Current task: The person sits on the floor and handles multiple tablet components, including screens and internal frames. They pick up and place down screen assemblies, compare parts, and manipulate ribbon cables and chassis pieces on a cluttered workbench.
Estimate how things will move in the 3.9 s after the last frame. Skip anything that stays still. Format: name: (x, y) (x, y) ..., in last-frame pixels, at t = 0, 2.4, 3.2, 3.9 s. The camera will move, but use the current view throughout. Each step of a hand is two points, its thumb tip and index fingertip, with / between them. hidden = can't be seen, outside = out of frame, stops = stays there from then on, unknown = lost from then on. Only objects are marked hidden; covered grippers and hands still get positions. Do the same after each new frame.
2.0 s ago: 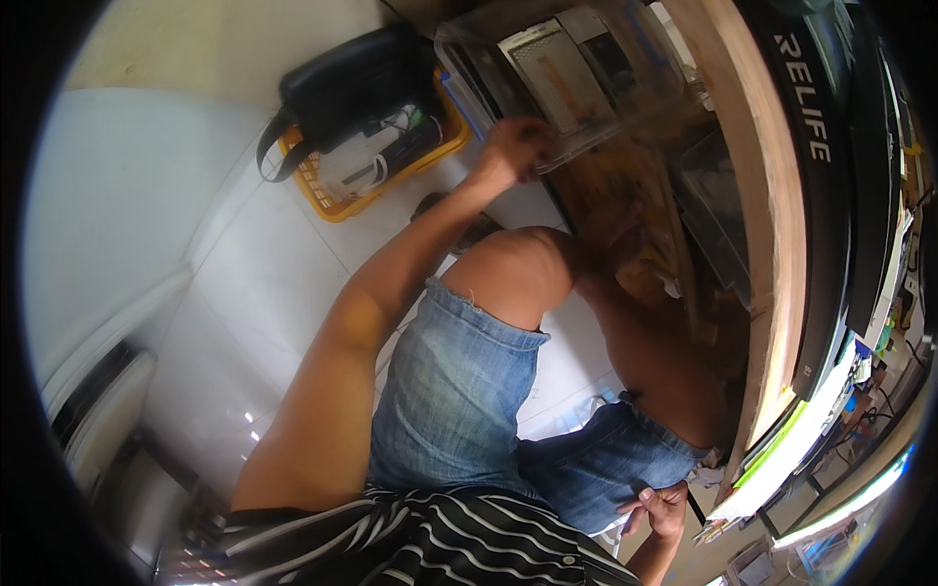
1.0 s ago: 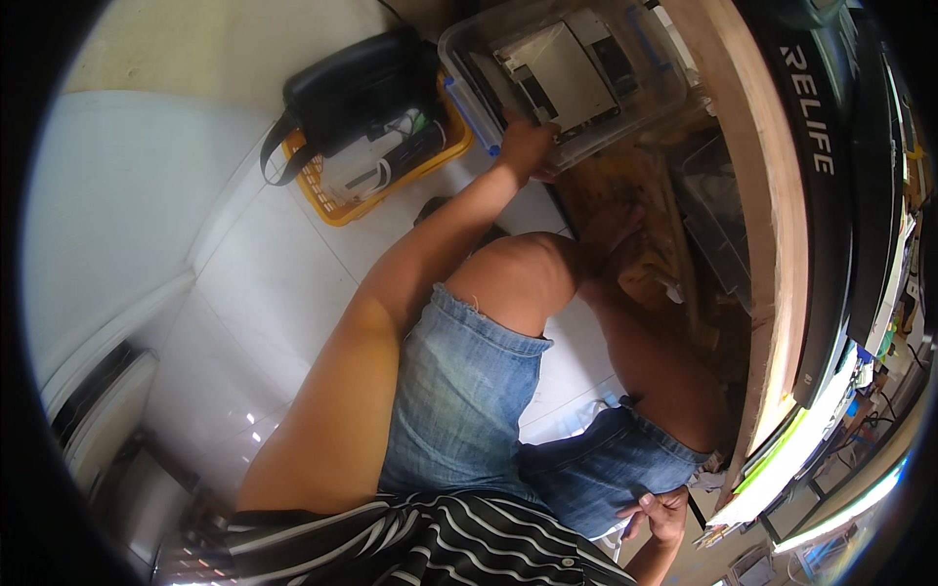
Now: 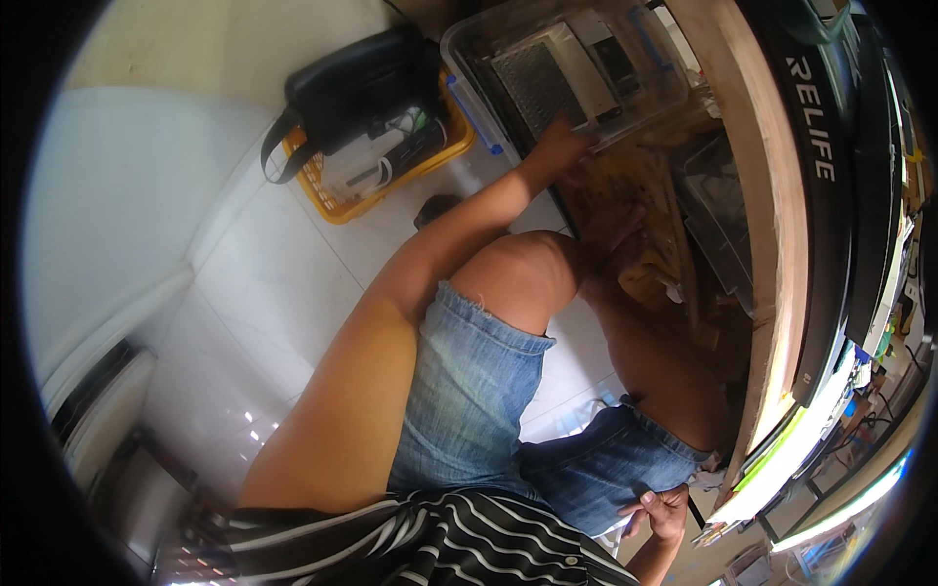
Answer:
left hand: (595, 140)/(569, 115) (539, 155)/(541, 146) (563, 140)/(565, 129) (465, 157)/(465, 144)

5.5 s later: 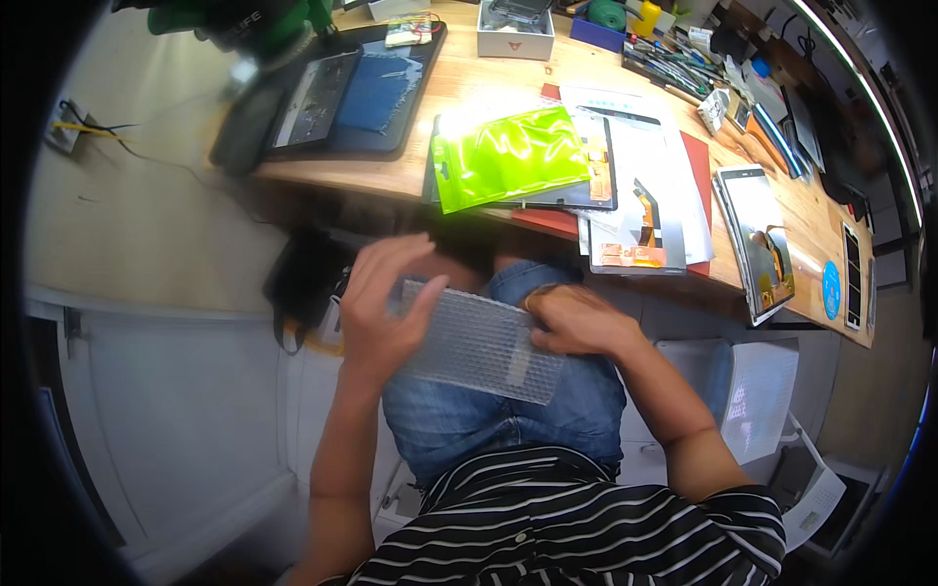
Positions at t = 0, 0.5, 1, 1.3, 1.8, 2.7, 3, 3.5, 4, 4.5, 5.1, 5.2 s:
black tablet screen with orange ribbon cable: (542, 173) (542, 173) (542, 173) (542, 173) (542, 173) (542, 173) (542, 173) (542, 173) (496, 137) (510, 238) (520, 214) (525, 215)
clear bubble wrap pouch: (476, 343) (470, 335) (460, 343) (475, 358) (368, 230) hidden hidden hidden hidden hidden hidden hidden
green and clear plastic packet: (510, 157) (478, 110) (444, 349) (451, 353) (345, 238) hidden hidden hidden hidden hidden hidden hidden
left hand: (436, 285)/(423, 250) (397, 159)/(404, 140) (407, 329)/(405, 318) (407, 349)/(408, 321) (340, 262)/(343, 259) (366, 231)/(367, 236) (355, 247)/(358, 251) (452, 217)/(469, 177) (460, 171)/(497, 142) (420, 272)/(422, 238) (453, 280)/(431, 229) (460, 277)/(435, 226)
right hand: (546, 336)/(543, 318) (532, 329)/(535, 277) (503, 320)/(498, 306) (499, 309)/(493, 296) (583, 284)/(582, 275) (561, 296)/(565, 290) (601, 298)/(600, 303) (558, 319)/(557, 319) (556, 347)/(547, 352) (569, 323)/(559, 309) (570, 315)/(563, 293) (573, 319)/(566, 295)

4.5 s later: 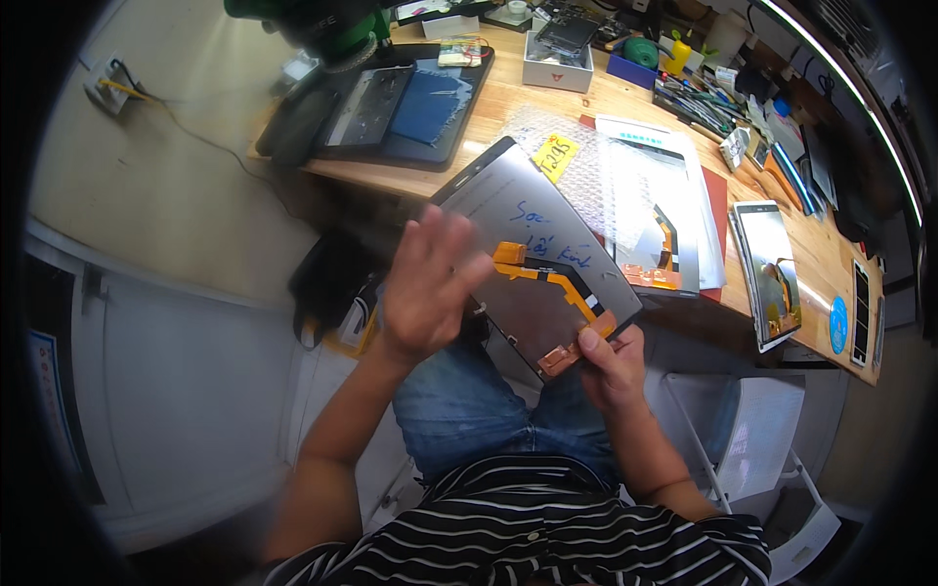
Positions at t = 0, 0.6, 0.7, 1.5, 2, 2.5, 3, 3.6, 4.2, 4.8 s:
black tablet screen with orange ribbon cable: (538, 259) (542, 239) (547, 240) (458, 262) (459, 254) (470, 255) (471, 258) (469, 258) (460, 252) (464, 252)
left hand: (457, 277)/(465, 245) (487, 287)/(470, 240) (493, 286)/(473, 238) (363, 250)/(493, 203) (363, 233)/(489, 188) (367, 235)/(501, 188) (365, 236)/(503, 191) (357, 243)/(495, 182) (344, 254)/(505, 187) (346, 253)/(509, 189)
right hand: (588, 337)/(580, 324) (589, 332)/(584, 311) (591, 335)/(586, 313) (549, 367)/(556, 321) (575, 340)/(572, 311) (570, 338)/(562, 323) (571, 341)/(563, 326) (579, 343)/(565, 334) stops

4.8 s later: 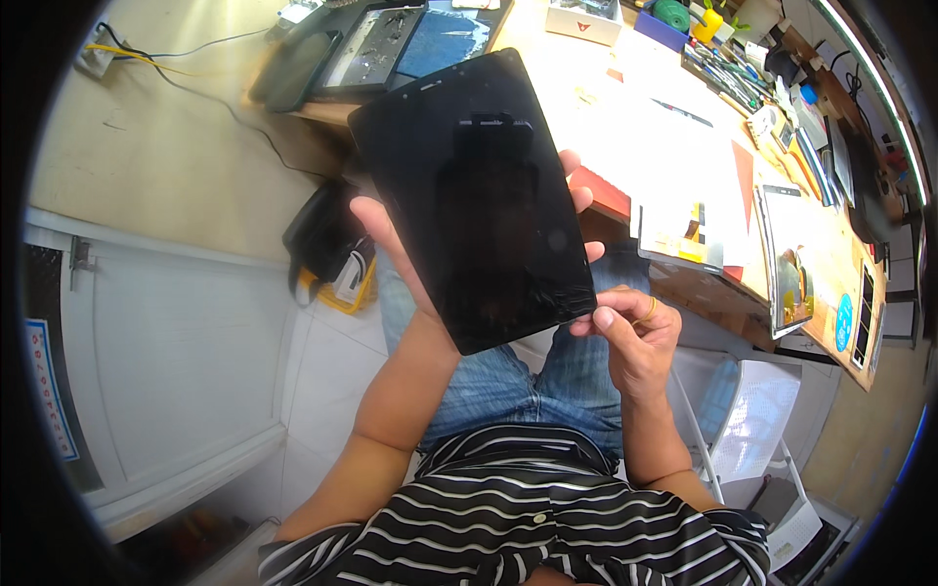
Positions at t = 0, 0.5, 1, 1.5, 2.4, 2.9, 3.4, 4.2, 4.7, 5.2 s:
black tablet screen with orange ribbon cable: (478, 204) (480, 209) (499, 217) (483, 218) (453, 233) (464, 225) (483, 226) (516, 195) (505, 199) (507, 197)
left hand: (341, 203)/(534, 136) (359, 203)/(528, 139) (374, 201)/(514, 130) (349, 227)/(479, 127) (464, 202)/(515, 188) (482, 209)/(530, 199) (473, 171)/(521, 190) (415, 135)/(452, 131) (404, 137)/(439, 134) (415, 137)/(447, 133)
right hand: (599, 313)/(590, 299) (589, 303)/(591, 295) (549, 310)/(605, 273) (550, 352)/(533, 315) (462, 398)/(472, 379) (463, 388)/(465, 374) (486, 387)/(509, 337) (608, 332)/(626, 261) (606, 325)/(613, 257) (611, 313)/(610, 248)

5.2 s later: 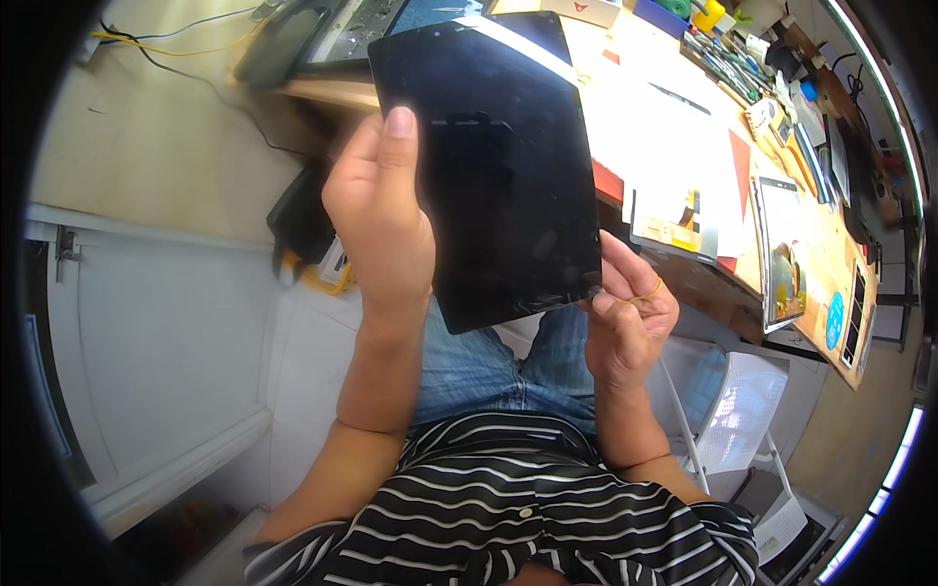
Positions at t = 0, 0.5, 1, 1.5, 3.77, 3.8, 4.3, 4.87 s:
black tablet screen with orange ribbon cable: (495, 176) (501, 165) (493, 173) (503, 179) (601, 272) (615, 266) (701, 262) (769, 318)
left hand: (398, 110)/(432, 107) (399, 120)/(441, 134) (392, 116)/(431, 141) (399, 115)/(438, 124) (569, 241)/(619, 286) (570, 244)/(604, 265) (603, 321)/(634, 266) (691, 408)/(723, 394)
right hand: (601, 300)/(602, 232) (604, 298)/(606, 233) (594, 299)/(595, 237) (597, 301)/(601, 237) (689, 277)/(678, 252) (705, 270)/(698, 247) (756, 241)/(748, 232) (790, 265)/(768, 210)

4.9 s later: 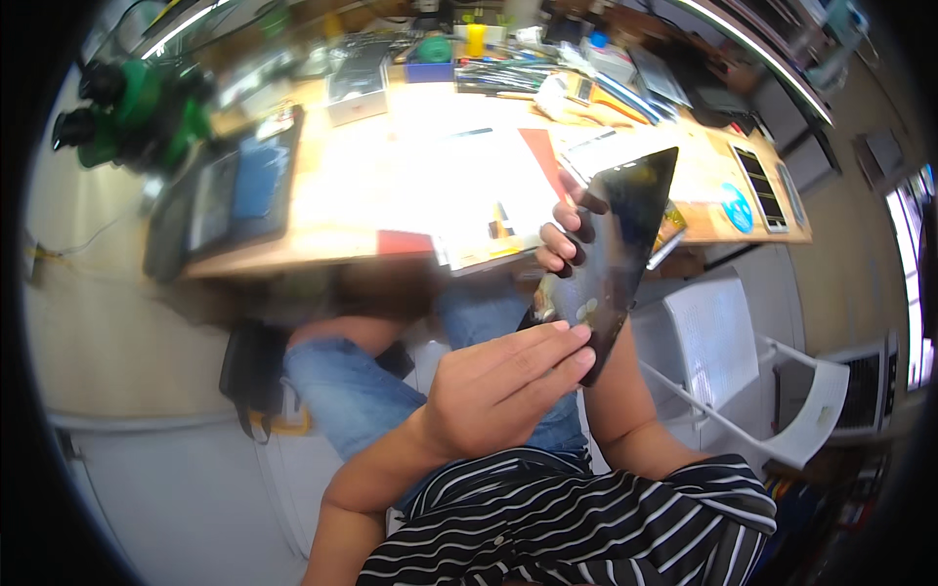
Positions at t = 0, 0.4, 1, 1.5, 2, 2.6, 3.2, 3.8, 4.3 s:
black tablet screen with orange ribbon cable: (608, 261) (651, 240) (645, 242) (637, 241) (632, 239) (624, 238) (401, 198) stops
left hand: (568, 377)/(580, 351) (601, 359)/(591, 318) (591, 344)/(595, 338) (587, 343)/(591, 338) (585, 341)/(588, 338) (572, 327)/(571, 303) (401, 262)/(410, 235) (407, 257)/(412, 234) (414, 256)/(422, 238)
right hand: (621, 201)/(571, 173) (696, 174)/(697, 157) (697, 187)/(694, 166) (684, 177)/(686, 162) (678, 173)/(679, 158) (662, 166)/(656, 147) (496, 291)/(484, 269) (494, 286)/(485, 266) (499, 280)/(492, 263)

